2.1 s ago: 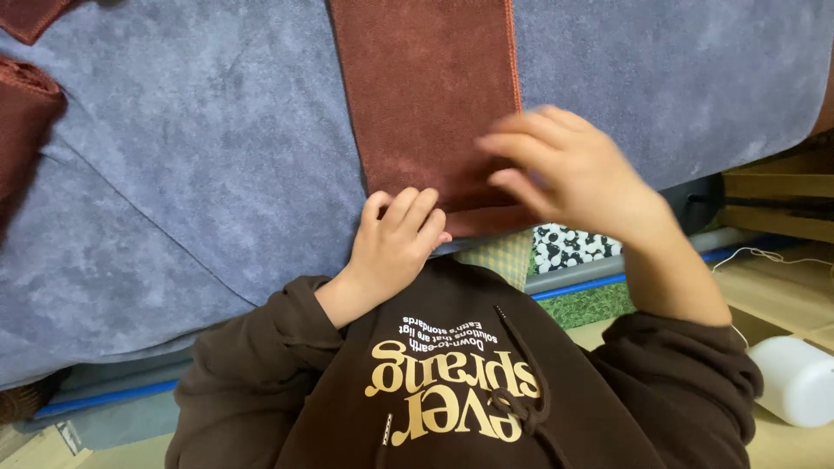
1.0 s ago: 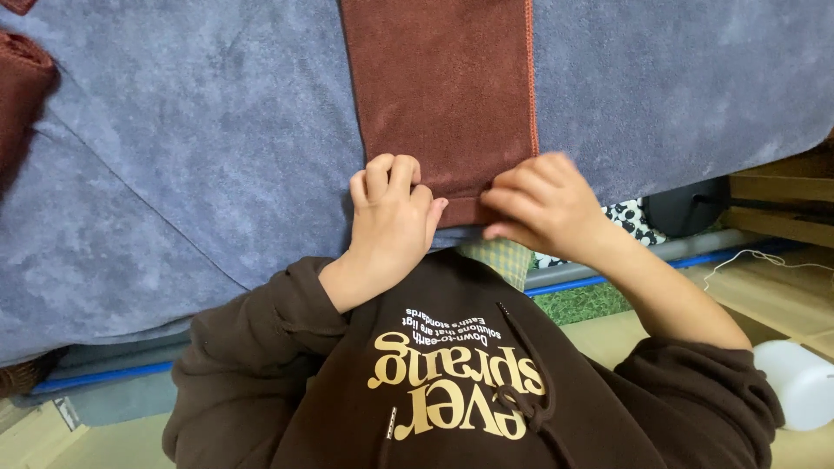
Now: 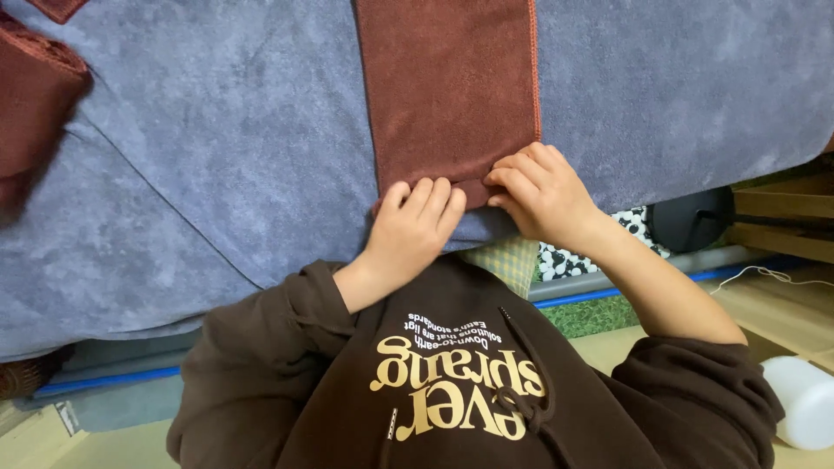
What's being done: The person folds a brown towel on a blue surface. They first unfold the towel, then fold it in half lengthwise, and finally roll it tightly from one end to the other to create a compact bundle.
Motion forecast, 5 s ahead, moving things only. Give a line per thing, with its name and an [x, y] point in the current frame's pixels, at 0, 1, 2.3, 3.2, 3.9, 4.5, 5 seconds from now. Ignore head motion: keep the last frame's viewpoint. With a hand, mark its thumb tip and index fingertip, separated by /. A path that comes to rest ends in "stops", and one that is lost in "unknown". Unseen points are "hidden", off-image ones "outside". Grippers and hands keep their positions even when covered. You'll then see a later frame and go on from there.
brown towel with orange stitching: [452, 104] [450, 69] [447, 48] [452, 114] [452, 114] [451, 101] [449, 59]
left hand: [462, 209]/[457, 191] [454, 143]/[442, 135] [456, 218]/[454, 223] [466, 236]/[453, 206] [464, 204]/[443, 202] [452, 174]/[436, 159] [466, 197]/[442, 171]
right hand: [488, 194]/[493, 178] [473, 171]/[481, 139] outside [487, 242]/[492, 205] [502, 180]/[518, 183] [472, 201]/[480, 176] [475, 179]/[477, 158]

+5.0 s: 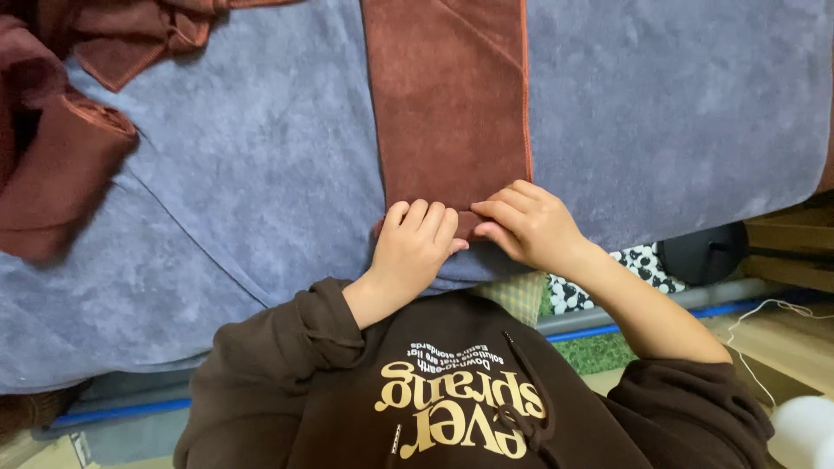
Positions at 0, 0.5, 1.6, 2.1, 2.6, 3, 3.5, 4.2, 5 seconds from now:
brown towel with orange stitching: [451, 120] [449, 102] [450, 110] [447, 109] [452, 101] [451, 93] [448, 66] [454, 148] [457, 145]
left hand: [469, 241]/[447, 217] [459, 189]/[437, 175] [398, 210]/[412, 199] [438, 194]/[426, 179] [448, 180]/[428, 184] [470, 200]/[449, 180] [471, 163]/[445, 138] [464, 256]/[438, 241] [459, 194]/[449, 186]
right hand: [476, 224]/[478, 205] [484, 197]/[488, 184] [475, 216]/[484, 189] [473, 215]/[485, 187] [522, 160]/[531, 150] [470, 205]/[488, 173] [485, 176]/[490, 148] [494, 253]/[500, 239] [467, 253]/[477, 214]

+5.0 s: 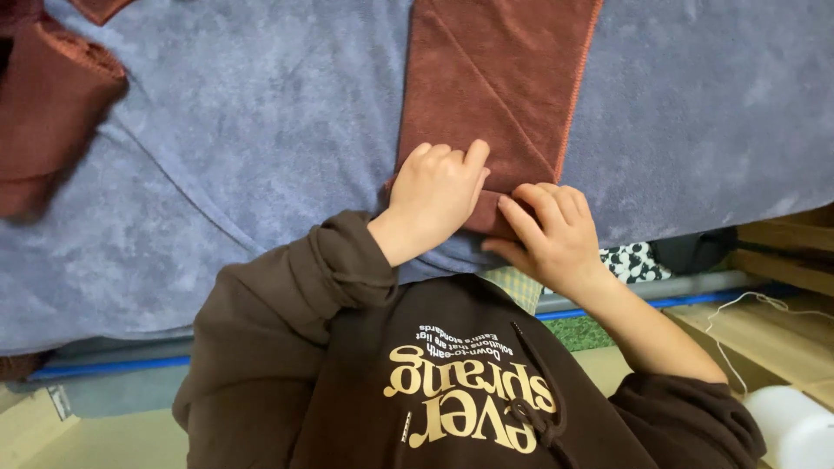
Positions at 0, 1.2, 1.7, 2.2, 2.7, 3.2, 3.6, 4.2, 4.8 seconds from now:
brown towel with orange stitching: [487, 120] [486, 113] [490, 104] [496, 82] [505, 62] [510, 46] [516, 31] [528, 15] [526, 43]
left hand: [484, 174]/[474, 165] [410, 196]/[413, 197] [490, 187]/[457, 178] [488, 158]/[476, 133] [489, 151]/[489, 129] [501, 114]/[494, 96] [500, 61]/[482, 36] [514, 11]/[485, 1] [519, 126]/[503, 37]
right hand: [488, 238]/[503, 198] [488, 224]/[499, 192] [564, 171]/[548, 166] [502, 165]/[517, 167] [496, 157]/[499, 145] [495, 160]/[508, 122] [507, 137]/[526, 89] [515, 102]/[534, 53] [522, 125]/[543, 63]

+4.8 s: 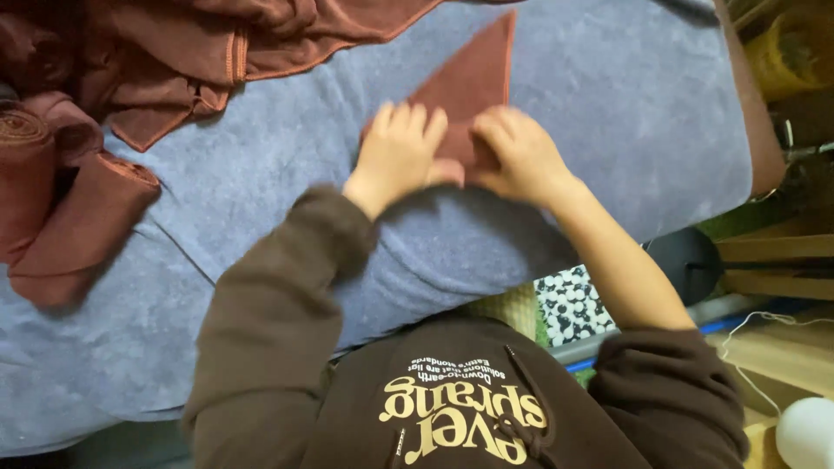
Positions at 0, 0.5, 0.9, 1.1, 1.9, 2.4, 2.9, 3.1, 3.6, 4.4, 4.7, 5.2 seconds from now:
brown towel with orange stitching: [456, 120] [455, 195] [459, 188] [458, 187] [456, 174] [445, 152] [445, 214] [446, 240] [450, 241] [428, 234] [426, 227] [433, 222]
left hand: [464, 177]/[437, 118] [457, 270]/[432, 213] [461, 241]/[423, 210] [464, 210]/[426, 206] [459, 161]/[439, 162] [459, 194]/[460, 131] [458, 208]/[460, 196] [445, 206]/[473, 246] [473, 263]/[488, 216] [472, 214]/[455, 174] [458, 210]/[449, 152] [455, 193]/[447, 198]
right hand: [471, 178]/[472, 131] [492, 242]/[498, 193] [468, 240]/[477, 203] [470, 221]/[473, 186] [459, 216]/[466, 183] [498, 173]/[494, 118] [489, 198]/[502, 176] [505, 241]/[473, 145] [468, 226]/[473, 173] [478, 204]/[497, 178] [492, 199]/[491, 189] [486, 196]/[474, 152]

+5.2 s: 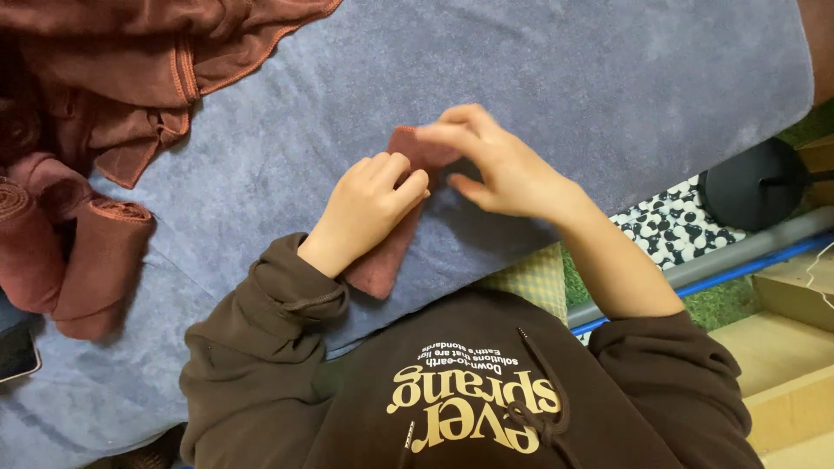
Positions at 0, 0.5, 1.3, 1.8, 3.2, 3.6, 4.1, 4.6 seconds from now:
brown towel with orange stitching: [399, 214] [383, 205] [379, 203] [381, 205] [397, 206] [387, 210] [380, 207] [387, 219]
left hand: [419, 177]/[413, 183] [404, 167]/[395, 168] [390, 143]/[389, 134] [407, 154]/[415, 147] [424, 159]/[427, 152] [416, 164]/[422, 160] [397, 162]/[414, 151] [411, 157]/[402, 142]
right hand: [455, 174]/[425, 129] [431, 140]/[425, 132] [417, 155]/[418, 139] [421, 159]/[420, 153] [433, 122]/[436, 112] [437, 155]/[437, 146] [418, 184]/[416, 162] [431, 159]/[438, 175]

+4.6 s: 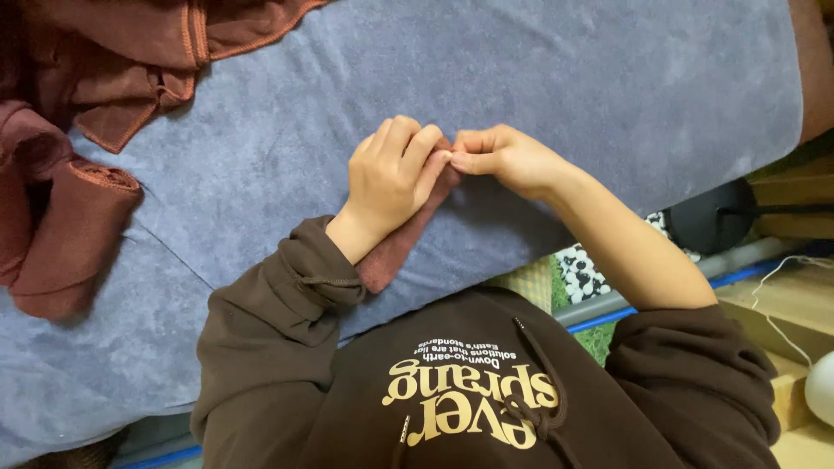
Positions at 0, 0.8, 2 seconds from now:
brown towel with orange stitching: [407, 212] [403, 209] outside
left hand: [445, 151]/[436, 134] [412, 266]/[369, 197] outside
right hand: [453, 156]/[458, 173] [399, 135]/[394, 137] [429, 71]/[420, 95]

